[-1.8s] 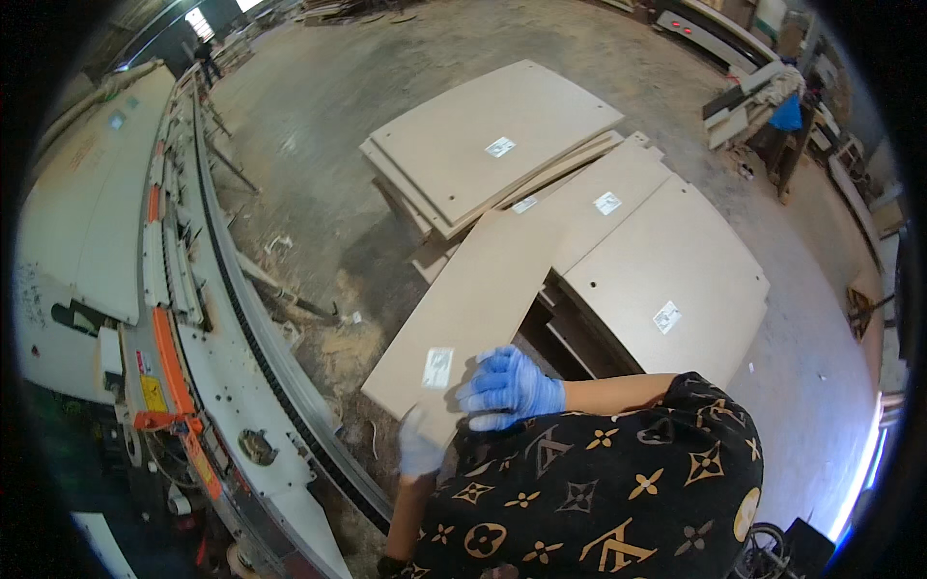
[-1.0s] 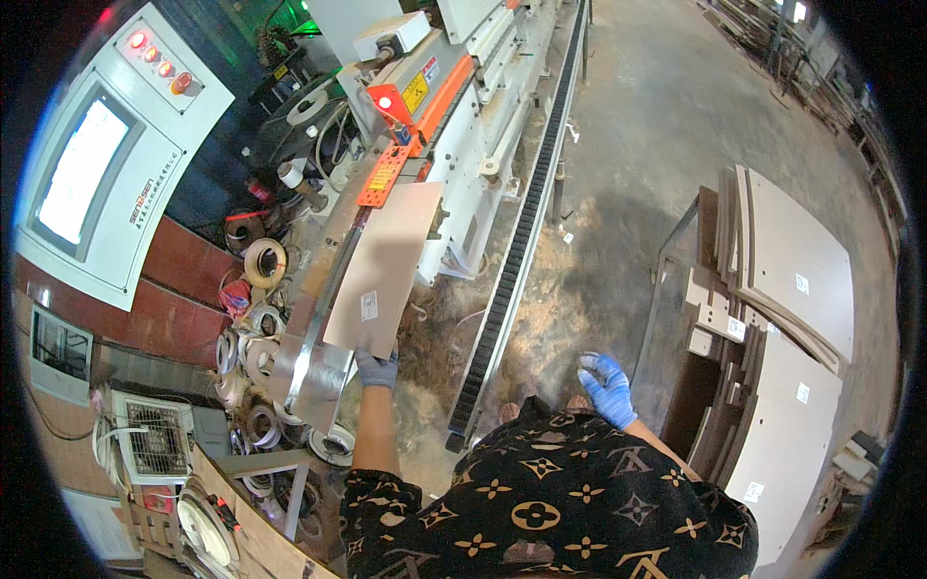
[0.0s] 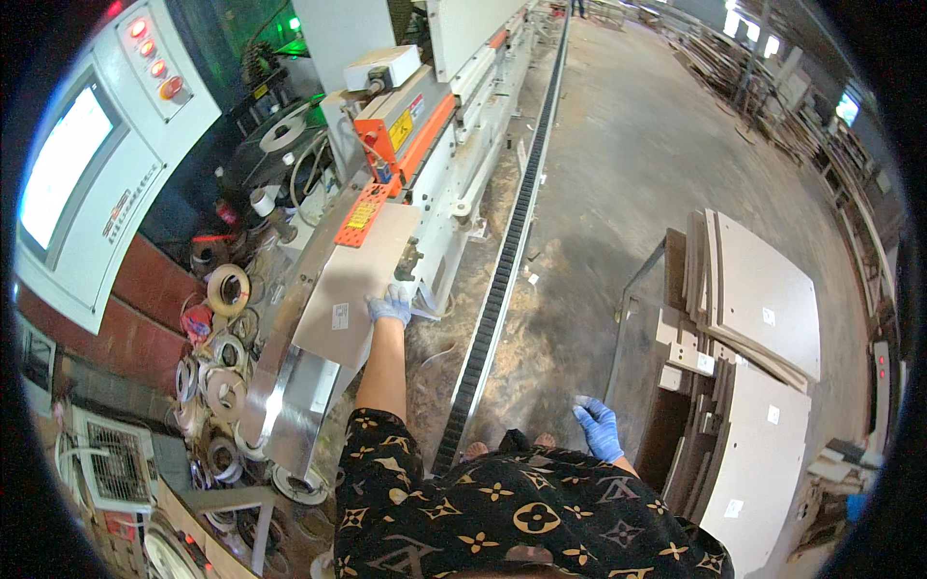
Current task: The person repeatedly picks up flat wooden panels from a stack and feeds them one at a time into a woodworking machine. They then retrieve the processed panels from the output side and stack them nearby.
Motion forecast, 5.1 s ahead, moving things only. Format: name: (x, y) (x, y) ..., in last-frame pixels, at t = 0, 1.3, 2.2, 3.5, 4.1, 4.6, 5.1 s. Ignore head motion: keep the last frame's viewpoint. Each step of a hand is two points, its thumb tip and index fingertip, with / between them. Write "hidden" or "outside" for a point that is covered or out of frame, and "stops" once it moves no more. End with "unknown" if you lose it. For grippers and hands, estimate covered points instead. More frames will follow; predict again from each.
large beige panel with corner holes: (753, 485) (760, 499) (714, 509) (410, 321) (441, 257) (493, 118) (493, 118)
left hand: (411, 303)/(397, 292) (716, 421)/(726, 398) (512, 468)/(531, 446) (402, 378)/(427, 362) (420, 298)/(439, 291) (479, 290)/(484, 285) (657, 438)/(663, 433)
right hand: (575, 411)/(575, 402) (682, 548)/(692, 557) (659, 557)/(665, 544) (470, 378)/(488, 356) (587, 422)/(591, 408) (673, 532)/(693, 528) (687, 556)/(689, 562)

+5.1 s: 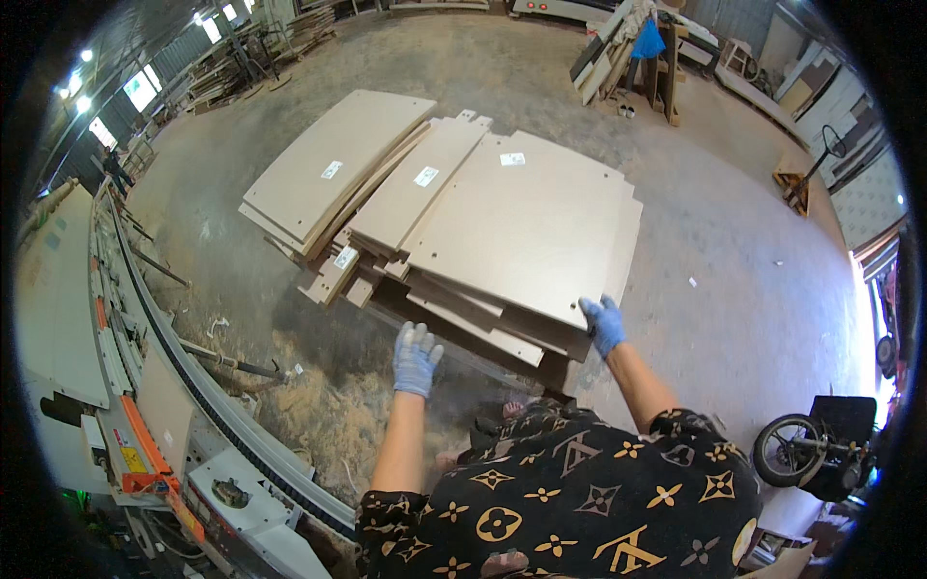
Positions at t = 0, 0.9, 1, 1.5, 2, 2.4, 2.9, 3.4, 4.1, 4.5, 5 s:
large beige panel with corner holes: (529, 232) (309, 414) (287, 458) (256, 540) (236, 531) (220, 511) (194, 460) (116, 375) stops
medium rectangular beige panel: hidden (527, 243) (527, 243) (527, 243) (527, 243) (527, 243) (527, 243) (540, 228) (536, 327) (439, 400) (279, 568)
left hand: (403, 338)/(408, 324) (339, 518)/(328, 502) (333, 547)/(327, 532) (319, 575)/(315, 558) (292, 566)/(282, 545) (262, 545)/(256, 523) (229, 503)/(231, 492) (326, 437)/(319, 428) (485, 393)/(486, 378) (470, 451)/(468, 432) (351, 577)/(340, 562)
right hand: (581, 304)/(597, 295) (399, 372)/(396, 356) (353, 412)/(353, 399) (289, 502)/(288, 475) (289, 492)/(281, 477) (326, 433)/(320, 420) (488, 337)/(496, 304) (588, 297)/(600, 280) (559, 376)/(553, 361) (524, 409)/(506, 381) (322, 535)/(318, 524)

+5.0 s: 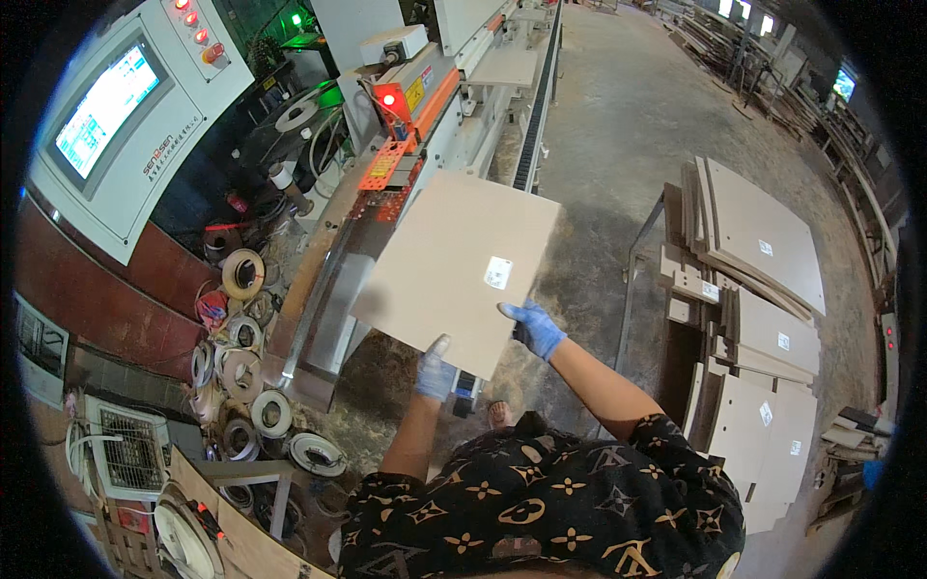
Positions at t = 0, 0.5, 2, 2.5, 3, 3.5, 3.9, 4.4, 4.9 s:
medium rectangular beige panel: (456, 271) (394, 235) (487, 62) (487, 62) (487, 62) (487, 62) (487, 62) (487, 62) hidden
small notched beige panel: (753, 434) (753, 434) (737, 422) (728, 414) (640, 312) (409, 219) (386, 202) (392, 191) (416, 144)
left hand: (446, 341)/(450, 327) (385, 287)/(402, 273) (537, 296)/(540, 287) (701, 427)/(691, 420) (582, 346)/(582, 331) (392, 254)/(395, 249) (386, 230)/(390, 231) (414, 197)/(421, 200) (422, 159)/(428, 160)
right hand: (505, 307)/(499, 299) (506, 308)/(497, 302) (705, 441)/(718, 447) (698, 495)/(707, 494) (698, 442)/(707, 433) (630, 338)/(633, 327) (601, 313)/(603, 306) (595, 294)/(596, 287) (666, 326)/(670, 326)

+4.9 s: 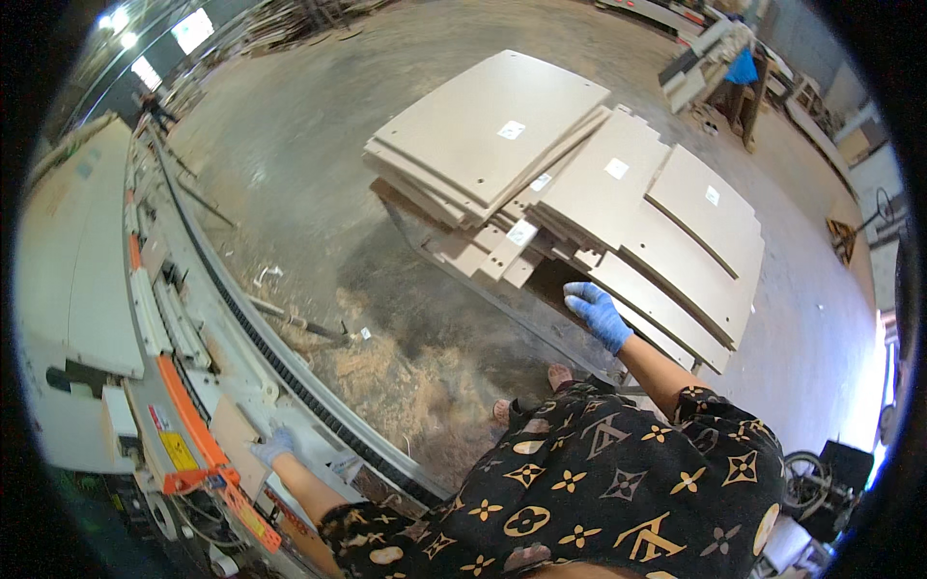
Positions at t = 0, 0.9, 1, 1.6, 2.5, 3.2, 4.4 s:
oblong beige panel with label: (605, 174) (613, 174) (618, 181) (531, 274) (342, 562) (297, 526) hidden
oblong beige panel with label: hidden hidden hidden (598, 174) (598, 174) (598, 174) (484, 320)
left hand: (255, 437)/(257, 427) (568, 290)/(559, 285) (591, 278)/(582, 274) (481, 366)/(475, 359) outside (343, 558)/(353, 567) (500, 415)/(454, 404)
right hand: (564, 300)/(562, 291) (561, 207)/(564, 193) (565, 221)/(572, 212) (599, 250)/(582, 269) (329, 530)/(331, 529) (467, 330)/(457, 328) (520, 347)/(505, 343)

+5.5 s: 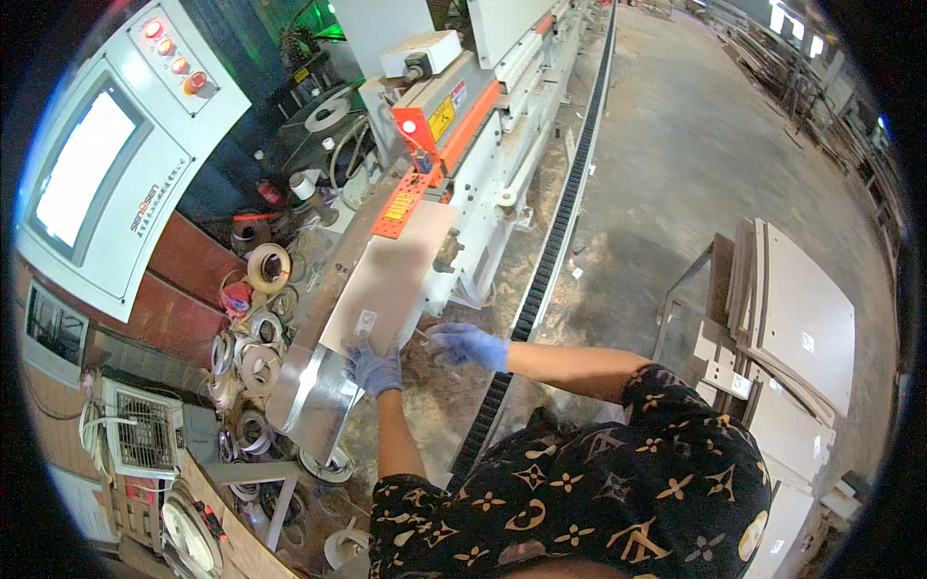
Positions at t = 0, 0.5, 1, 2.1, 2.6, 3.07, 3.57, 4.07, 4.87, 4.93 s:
oblong beige panel with label: (388, 282) (387, 274) (407, 253) hidden hidden hidden hidden hidden hidden hidden
oblong beige panel with end label: (789, 434) (789, 434) (789, 434) (796, 428) (800, 429) (790, 430) (541, 329) (347, 283) (366, 240) (369, 238)
left hand: (395, 344)/(361, 336) (396, 335)/(361, 327) (374, 302)/(358, 305) (603, 355)/(601, 328) (742, 371)/(742, 348) (697, 376)/(696, 352) (422, 377)/(392, 351) (365, 354)/(334, 339) (359, 308)/(331, 301) (360, 297)/(333, 290)
right hand: (437, 336)/(428, 334) (600, 361)/(579, 356) (651, 379)/(640, 370) (738, 405)/(732, 395) (745, 410)/(737, 411) (741, 438)/(734, 433) (531, 353)/(528, 342) (375, 297)/(377, 291) (616, 389)/(603, 379) (635, 400)/(624, 389)

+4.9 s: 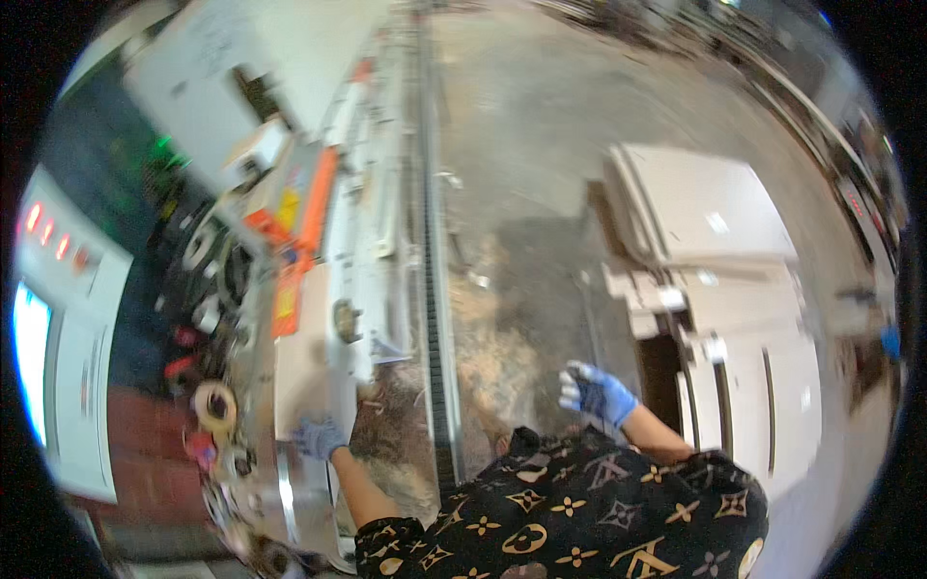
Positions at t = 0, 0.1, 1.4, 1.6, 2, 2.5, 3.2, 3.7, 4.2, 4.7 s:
narrow plain beige board: hidden hidden (710, 327) (686, 324) (651, 337) (361, 388) (271, 403) (274, 370) (298, 308) hidden
long thin wooden strip with label: (709, 288) (709, 288) (709, 288) (709, 288) (709, 288) (709, 288) (709, 288) (709, 288) (709, 288) (694, 318)
left hand: (327, 416)/(300, 420) (323, 405)/(297, 409) (575, 376)/(558, 347) (598, 360)/(588, 341) (569, 396)/(566, 391) (377, 479)/(337, 469) (307, 468)/(286, 468) (296, 426)/(276, 431) (399, 361)/(372, 353) (561, 404)/(558, 366)
right hand: (578, 372)/(564, 370) (601, 372)/(587, 367) (634, 364)/(629, 364) (629, 357)/(619, 356) (651, 342)/(634, 339) (372, 399)/(373, 396) (346, 427)/(341, 427) (505, 372)/(495, 367) (650, 329)/(643, 334) (587, 363)/(580, 361)

